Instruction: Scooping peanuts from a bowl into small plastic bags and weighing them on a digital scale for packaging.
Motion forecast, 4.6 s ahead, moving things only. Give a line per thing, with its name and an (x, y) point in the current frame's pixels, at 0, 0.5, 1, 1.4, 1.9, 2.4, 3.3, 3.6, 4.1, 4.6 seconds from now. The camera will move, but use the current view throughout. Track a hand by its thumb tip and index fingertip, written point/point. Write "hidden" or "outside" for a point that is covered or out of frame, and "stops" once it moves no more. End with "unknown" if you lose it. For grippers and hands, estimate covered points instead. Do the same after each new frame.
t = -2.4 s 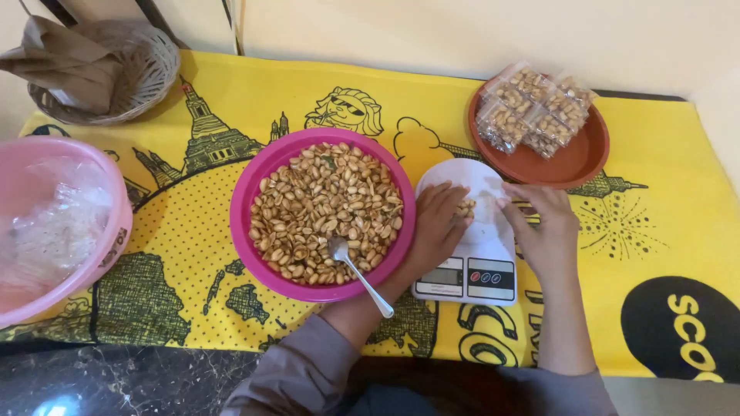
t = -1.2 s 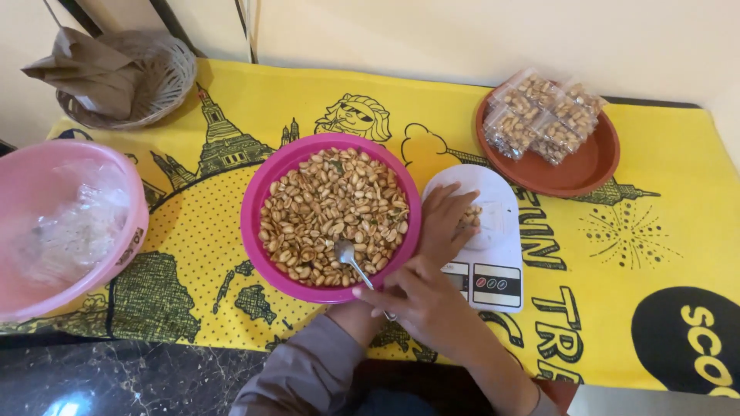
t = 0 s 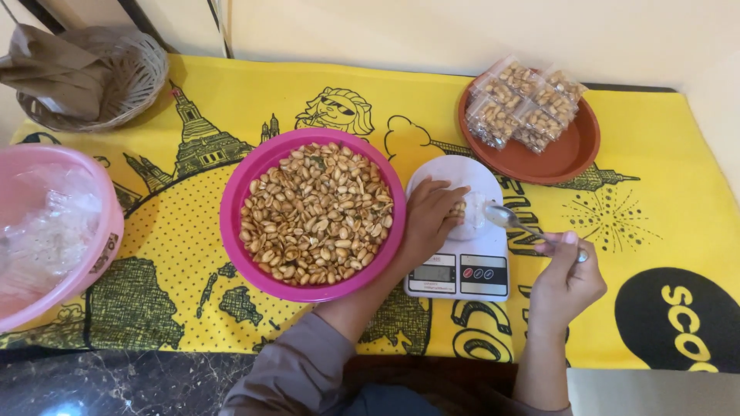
metal spoon: (530, 230) (522, 230) (516, 223) (519, 227) (539, 230) (338, 250) (336, 261) stops
small clear zip bag of peanuts: (466, 214) (467, 214) (471, 214) (471, 214) (471, 212) (471, 214) (468, 212) (478, 213) (481, 216) (481, 219)
left hand: (466, 219)/(468, 189) (466, 221)/(469, 191) (465, 221)/(469, 194) (465, 218)/(469, 197) (466, 214)/(465, 190) (465, 213)/(465, 192) (453, 205)/(460, 182) (467, 218)/(469, 185) (477, 228)/(473, 188) (478, 234)/(474, 198)
right hand: (577, 233)/(550, 235) (562, 230)/(538, 232) (564, 225)/(536, 227) (567, 227)/(543, 233) (591, 238)/(566, 239) (346, 288)/(344, 277) (480, 221)/(488, 215) (496, 201)/(495, 196) (491, 213)/(505, 188) (497, 215)/(516, 184)

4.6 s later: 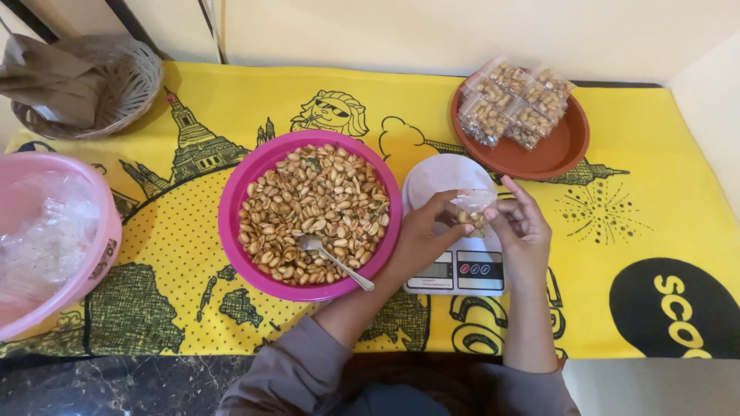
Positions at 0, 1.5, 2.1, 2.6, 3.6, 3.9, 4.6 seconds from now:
small clear zip bag of peanuts: (473, 214) (479, 217) (478, 223) (479, 225) (485, 235) (486, 227) (476, 214)
left hand: (471, 229)/(466, 193) (469, 218)/(471, 211) (474, 223)/(478, 216) (470, 220)/(472, 215) (472, 228)/(475, 222) (471, 225)/(475, 223) (470, 229)/(460, 201)
right hand: (488, 210)/(506, 179) (486, 223)/(486, 209) (482, 225)/(483, 216) (486, 221)/(481, 216) (497, 220)/(494, 219) (503, 218)/(499, 215) (479, 231)/(483, 219)

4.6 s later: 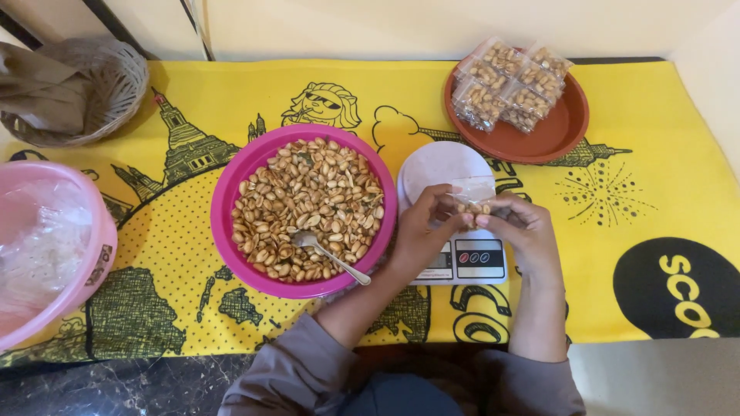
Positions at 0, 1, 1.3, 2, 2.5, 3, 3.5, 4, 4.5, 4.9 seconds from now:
small clear zip bag of peanuts: (473, 201) (472, 200) (479, 206) (467, 195) (467, 195) (469, 204) (470, 206) (472, 207) (472, 195) (461, 191)
left hand: (467, 217)/(456, 189) (474, 225)/(460, 197) (474, 225)/(465, 200) (470, 213)/(460, 193) (473, 218)/(457, 188) (473, 217)/(463, 206) (471, 220)/(461, 193) (467, 213)/(465, 207) (472, 223)/(460, 190) (461, 217)/(447, 178)
right hand: (477, 218)/(480, 206) (478, 217)/(487, 186) (476, 223)/(484, 195) (476, 220)/(484, 189) (476, 216)/(488, 184) (476, 217)/(489, 186) (479, 216)/(491, 187) (480, 209)/(487, 189) (485, 207)/(496, 180) (478, 217)/(486, 187)

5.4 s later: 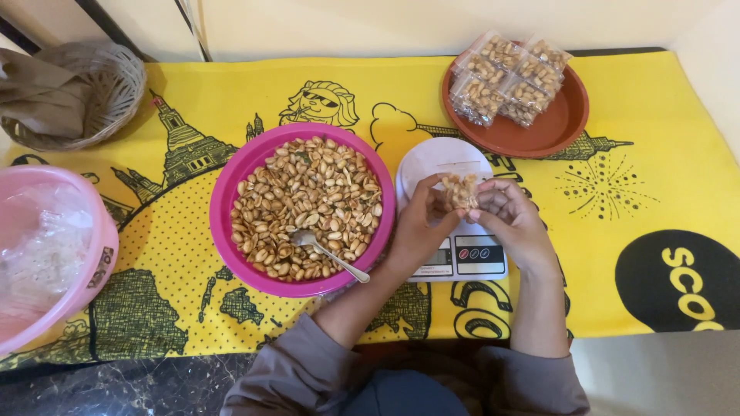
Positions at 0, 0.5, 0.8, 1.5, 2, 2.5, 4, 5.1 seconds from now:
small clear zip bag of peanuts: (460, 190) (457, 196) (460, 192) (470, 205) (528, 163) (539, 85) (520, 91) (520, 91)
small clear zip bag: hidden hidden hidden hidden hidden hidden (345, 312) (383, 331)
left hand: (462, 213)/(446, 175) (465, 213)/(452, 174) (471, 216)/(452, 179) (468, 215)/(464, 198) (458, 204)/(461, 203) (457, 201)/(463, 211) (330, 316)/(322, 299) (358, 348)/(357, 348)
right hand: (473, 214)/(481, 187) (471, 221)/(476, 194) (471, 212)/(472, 201) (479, 202)/(478, 194) (541, 177)/(536, 171) (557, 84)/(549, 87) (356, 292)/(358, 262) (414, 322)/(409, 309)

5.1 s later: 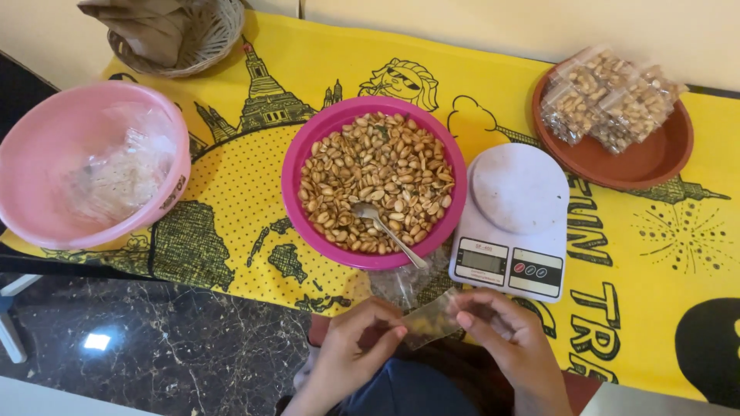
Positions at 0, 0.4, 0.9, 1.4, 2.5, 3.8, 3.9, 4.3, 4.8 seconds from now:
metal spoon: (390, 233) (390, 233) (390, 233) (390, 233) (390, 233) (390, 233) (390, 233) (390, 233) (389, 211)
small clear zip bag: (429, 320) (438, 323) (441, 324) (441, 331) (428, 343) (405, 322) (398, 321) (348, 302) (323, 293)
left hand: (405, 330)/(403, 329) (411, 328)/(406, 320) (457, 350)/(433, 308) (458, 344)/(443, 311) (419, 333)/(418, 296) (424, 342)/(411, 298) (414, 337)/(404, 296) (370, 316)/(344, 282) (348, 300)/(323, 271)
right hand: (460, 319)/(456, 306) (472, 315)/(463, 297) (452, 331)/(459, 328) (452, 331)/(461, 328) (461, 340)/(448, 332) (419, 322)/(415, 318) (411, 324)/(407, 314) (415, 286)/(425, 247) (393, 224)/(387, 204)

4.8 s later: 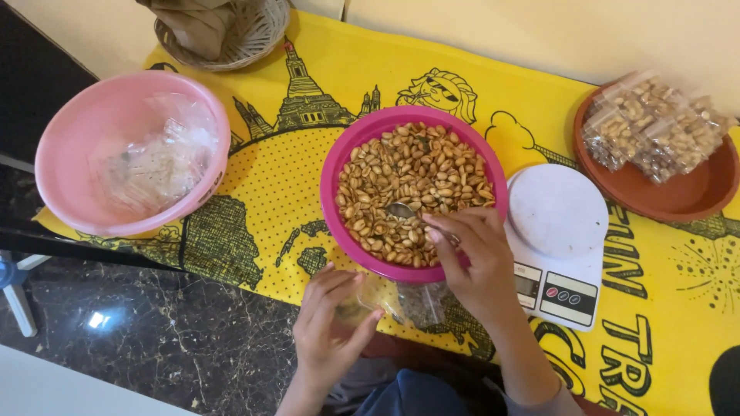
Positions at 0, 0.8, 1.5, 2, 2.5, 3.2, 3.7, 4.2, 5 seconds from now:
metal spoon: (428, 223) (421, 213) (455, 226) (415, 264) (455, 246) (432, 247) (452, 233) (442, 253) (433, 251)
small clear zip bag: (358, 302) (345, 292) (356, 271) (368, 275) (348, 269) (346, 269) (357, 268) (345, 270) (348, 268)
left hand: (383, 312)/(360, 280) (368, 297)/(344, 272) (382, 269)/(357, 240) (399, 275)/(371, 244) (377, 269)/(343, 242) (372, 270)/(341, 242) (383, 271)/(354, 240) (372, 270)/(341, 243) (374, 272)/(345, 243)
right hand: (434, 238)/(429, 217) (444, 211)/(441, 204) (483, 218)/(480, 206) (425, 275)/(427, 256) (477, 252)/(479, 238) (451, 251)/(443, 240) (479, 240)/(474, 229) (456, 261)/(459, 250) (455, 260)/(453, 239)

